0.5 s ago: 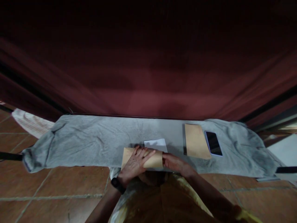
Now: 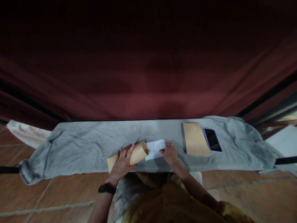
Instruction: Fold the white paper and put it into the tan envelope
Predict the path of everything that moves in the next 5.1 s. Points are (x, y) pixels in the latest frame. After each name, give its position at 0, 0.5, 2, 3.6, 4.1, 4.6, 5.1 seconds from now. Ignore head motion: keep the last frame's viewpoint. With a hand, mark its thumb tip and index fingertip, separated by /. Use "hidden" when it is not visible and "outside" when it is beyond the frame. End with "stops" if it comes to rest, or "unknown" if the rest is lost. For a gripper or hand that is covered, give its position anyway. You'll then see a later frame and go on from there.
tan envelope: (128, 157) (128, 158) (135, 157) (149, 148) (148, 148) (148, 145) (151, 145)
left hand: (133, 163)/(133, 146) (133, 165)/(132, 146) (142, 168)/(141, 146) (147, 156)/(141, 143) (151, 158)/(149, 155) (153, 157)/(150, 155) (148, 155)/(146, 147)
right hand: (162, 151)/(166, 144) (163, 150)/(165, 146) (163, 150)/(163, 154) (161, 150)/(160, 151) (162, 151)/(160, 151) (161, 152)/(159, 152) (166, 153)/(163, 152)

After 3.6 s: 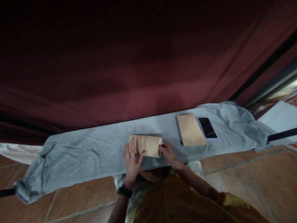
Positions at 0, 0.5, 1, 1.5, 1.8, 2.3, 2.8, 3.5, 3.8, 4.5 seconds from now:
left hand: (144, 155)/(136, 143) (149, 156)/(146, 153) (150, 155)/(147, 153) (146, 153)/(143, 146) (140, 153)/(139, 146) (152, 133)/(150, 126) (153, 141)/(152, 133) (155, 162)/(156, 152) (155, 162)/(157, 156) (152, 160)/(153, 156)
right hand: (158, 146)/(157, 148) (158, 147)/(157, 148) (158, 149)/(156, 149) (163, 149)/(160, 148) (158, 155)/(153, 153) (157, 155)/(152, 152) (158, 155)/(153, 153) (158, 153)/(154, 150) (149, 149)/(144, 145) (144, 146)/(139, 140)

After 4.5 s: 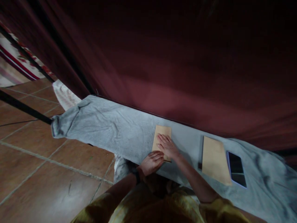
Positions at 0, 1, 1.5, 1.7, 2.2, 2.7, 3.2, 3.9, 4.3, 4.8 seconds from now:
left hand: (163, 163)/(165, 161) (162, 163)/(164, 162) (162, 161)/(165, 159) (161, 161)/(165, 158) (158, 164)/(163, 158) (164, 169)/(164, 156) (171, 148)/(170, 138) (169, 138)/(166, 130) (162, 145)/(160, 136) (170, 177)/(169, 159)
right hand: (159, 145)/(157, 137) (158, 142)/(155, 135) (169, 155)/(164, 149) (167, 167)/(164, 158) (165, 171)/(163, 160) (167, 171)/(164, 160) (165, 171)/(163, 161) (166, 170)/(163, 160) (164, 170)/(163, 160) (166, 173)/(164, 162)

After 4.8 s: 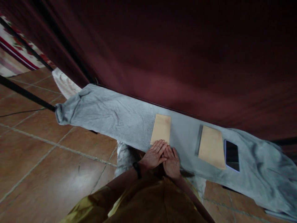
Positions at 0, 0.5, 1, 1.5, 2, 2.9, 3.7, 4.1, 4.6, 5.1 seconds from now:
left hand: (167, 161)/(167, 145) (165, 163)/(164, 145) (160, 159)/(159, 143) (158, 158)/(159, 143) (158, 158)/(159, 144) (159, 156)/(160, 143) (159, 157)/(162, 145) (159, 157)/(161, 145) (159, 156)/(161, 145) (158, 152)/(160, 142)
right hand: (164, 157)/(162, 148) (165, 156)/(164, 147) (167, 156)/(166, 147) (157, 152)/(157, 143) (159, 144)/(161, 135) (160, 130)/(160, 123) (161, 135)/(163, 128) (162, 143)/(163, 135) (162, 147)/(163, 138) (164, 149)/(164, 141)

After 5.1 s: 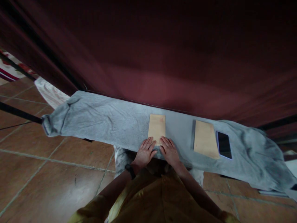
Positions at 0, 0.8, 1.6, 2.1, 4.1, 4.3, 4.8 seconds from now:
tan envelope: (157, 129) (157, 129) (157, 129) (157, 129) (165, 130) stops
left hand: (156, 152)/(156, 141) (160, 153)/(161, 142) (167, 138)/(166, 128) (164, 128)/(160, 120) (159, 142)/(155, 133) (156, 142)/(155, 133) (165, 140)/(166, 134)
right hand: (161, 147)/(160, 140) (162, 152)/(160, 144) (162, 152)/(159, 146) (162, 152)/(160, 143) (164, 143)/(158, 147) (166, 146)/(161, 147) (164, 152)/(161, 144)

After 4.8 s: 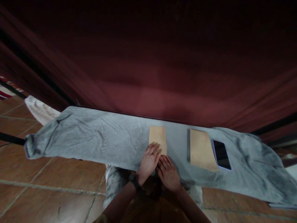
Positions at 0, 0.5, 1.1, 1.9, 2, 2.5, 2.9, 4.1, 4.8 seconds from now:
left hand: (159, 155)/(160, 147) (166, 139)/(164, 131) (166, 142)/(166, 134) (165, 153)/(168, 145) (165, 154)/(167, 145) (165, 158)/(167, 149) (163, 174)/(166, 160) (160, 175)/(164, 163) (159, 174)/(162, 163)
right hand: (158, 168)/(156, 159) (159, 168)/(156, 158) (159, 168)/(156, 159) (161, 170)/(157, 163) (161, 170)/(157, 164) (164, 169)/(160, 166) (165, 167)/(161, 160) (158, 148)/(156, 139) (155, 148)/(152, 142)

